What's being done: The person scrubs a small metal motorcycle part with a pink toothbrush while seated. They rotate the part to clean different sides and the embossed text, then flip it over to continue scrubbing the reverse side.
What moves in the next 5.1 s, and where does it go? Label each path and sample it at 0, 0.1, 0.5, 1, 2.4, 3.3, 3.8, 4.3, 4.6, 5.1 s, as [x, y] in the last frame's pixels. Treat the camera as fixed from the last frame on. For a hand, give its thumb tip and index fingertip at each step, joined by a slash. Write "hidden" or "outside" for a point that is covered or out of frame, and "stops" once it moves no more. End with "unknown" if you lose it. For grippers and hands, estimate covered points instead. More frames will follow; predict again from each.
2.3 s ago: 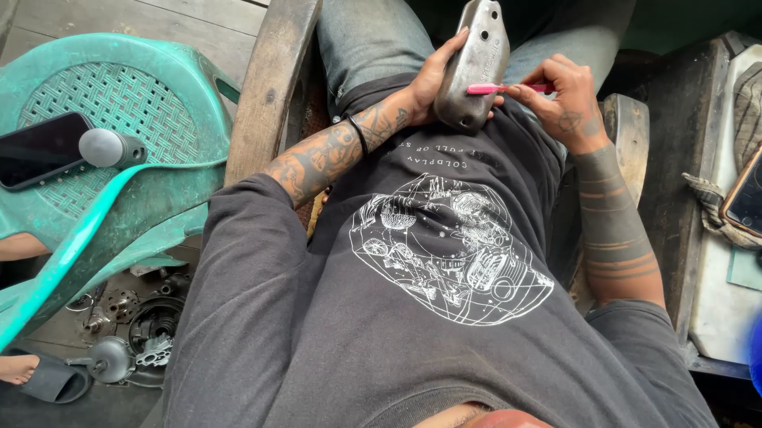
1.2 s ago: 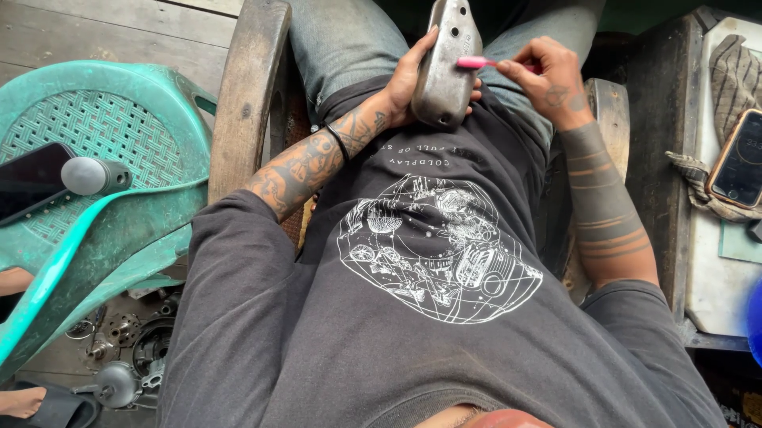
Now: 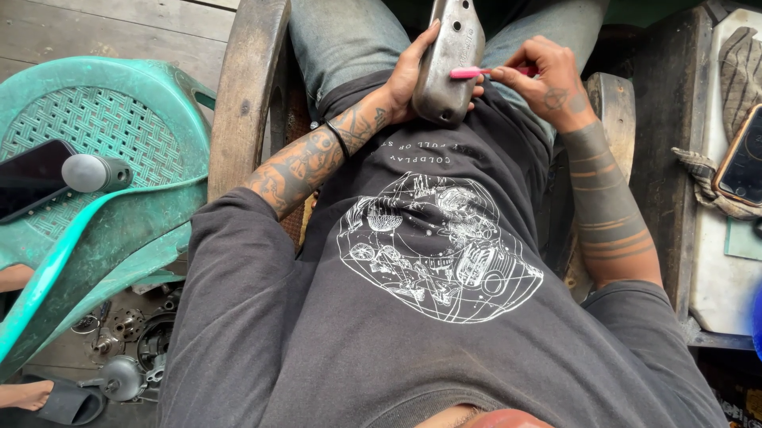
pink toothbrush: [492, 71] [492, 70] [499, 64] [507, 54] [497, 64] [497, 64] [498, 63] [502, 56] stops
right hand: [490, 69]/[506, 74] [490, 68]/[506, 73] [496, 62]/[515, 70] [505, 53]/[527, 63] [494, 61]/[514, 72] [495, 62]/[514, 72] [497, 60]/[511, 69] [504, 54]/[517, 63] stops

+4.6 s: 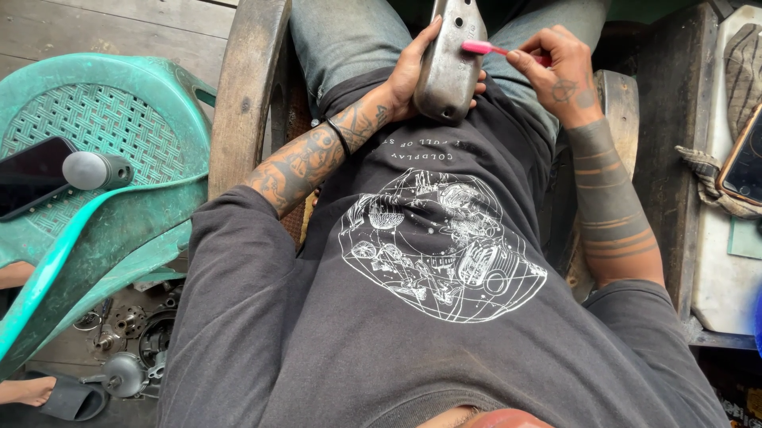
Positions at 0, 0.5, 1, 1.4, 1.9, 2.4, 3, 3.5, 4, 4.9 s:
pink toothbrush: [506, 52] [503, 53] [509, 47] [507, 49] [519, 38] [514, 41] [519, 39] [513, 43] [519, 38] [511, 44]
right hand: [509, 52]/[521, 60] [505, 52]/[520, 62] [510, 46]/[526, 57] [509, 49]/[524, 59] [523, 41]/[534, 50] [520, 43]/[532, 53] [524, 41]/[534, 51] [518, 45]/[530, 57] [524, 42]/[535, 53] [517, 47]/[528, 59]

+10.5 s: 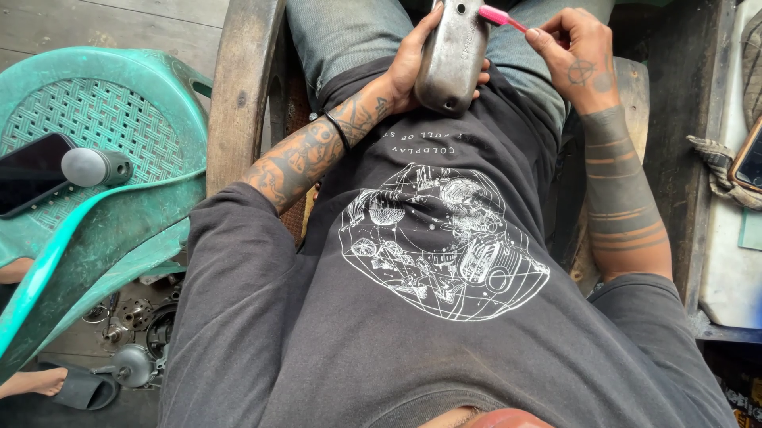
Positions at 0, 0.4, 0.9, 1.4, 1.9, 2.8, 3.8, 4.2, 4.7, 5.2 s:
metal motorcycle cover: [454, 48] [454, 48] [455, 48] [454, 48] [454, 49] [454, 48] [464, 105] stops
pink toothbrush: [522, 27] [518, 29] [525, 25] [519, 28] [523, 26] [515, 30] [566, 109] [511, 127] [517, 125] [522, 123]
left hand: [435, 2]/[488, 49] [436, 3]/[489, 48] [438, 6]/[487, 48] [438, 5]/[489, 50] [438, 6]/[488, 49] [437, 5]/[489, 50] [445, 69]/[499, 109] stops
right hand: [528, 31]/[541, 41] [525, 32]/[538, 44] [531, 27]/[542, 37] [524, 32]/[538, 42] [529, 28]/[540, 38] [521, 33]/[534, 45] [583, 82]/[561, 113] [529, 91]/[542, 118] [533, 93]/[546, 119] [536, 93]/[556, 124]

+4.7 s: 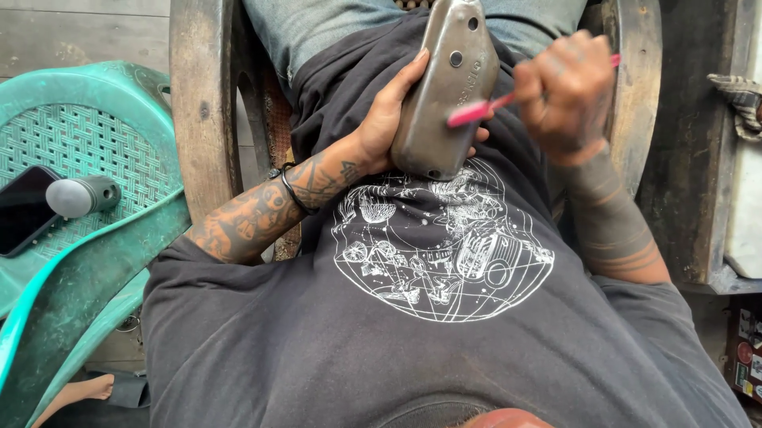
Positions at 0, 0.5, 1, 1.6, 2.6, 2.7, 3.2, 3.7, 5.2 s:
pink toothbrush: [510, 99] [515, 95] [515, 127] [520, 135] [516, 95] [529, 80] [522, 88] [521, 89] [513, 97]
right hand: [524, 61]/[542, 87] [528, 61]/[555, 91] [524, 122]/[516, 98] [508, 95]/[541, 114] [510, 95]/[538, 102] [524, 82]/[554, 92] [515, 90]/[559, 103] [514, 91]/[557, 104] [504, 99]/[546, 107]

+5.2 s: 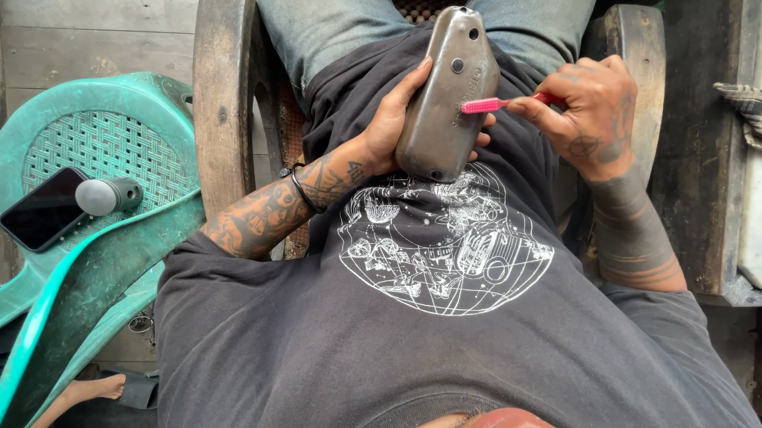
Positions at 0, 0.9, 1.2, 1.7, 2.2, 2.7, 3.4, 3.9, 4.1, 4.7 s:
metal motorcycle cover: [448, 96] [452, 96] [453, 98] [486, 88] [485, 120] [488, 140] [432, 73] [436, 93] stops
pink toothbrush: [514, 102] [527, 84] [523, 91] [652, 47] [605, 67] [586, 80] [549, 73] [518, 74] [523, 69] [514, 77]
left hand: [424, 58]/[491, 102] [431, 59]/[490, 102] [434, 62]/[492, 99] [466, 128]/[457, 133] [485, 146]/[459, 112] [488, 170]/[484, 100] [402, 48]/[463, 71] [410, 61]/[474, 87] [409, 62]/[470, 86] [413, 62]/[468, 89]
right hand: [506, 104]/[547, 112] [526, 85]/[559, 100] [519, 94]/[553, 107] [672, 52]/[617, 75] [597, 102]/[577, 100] [556, 127]/[567, 114] [534, 89]/[540, 93] [524, 78]/[521, 65] [529, 73]/[525, 62] [522, 90]/[505, 63]

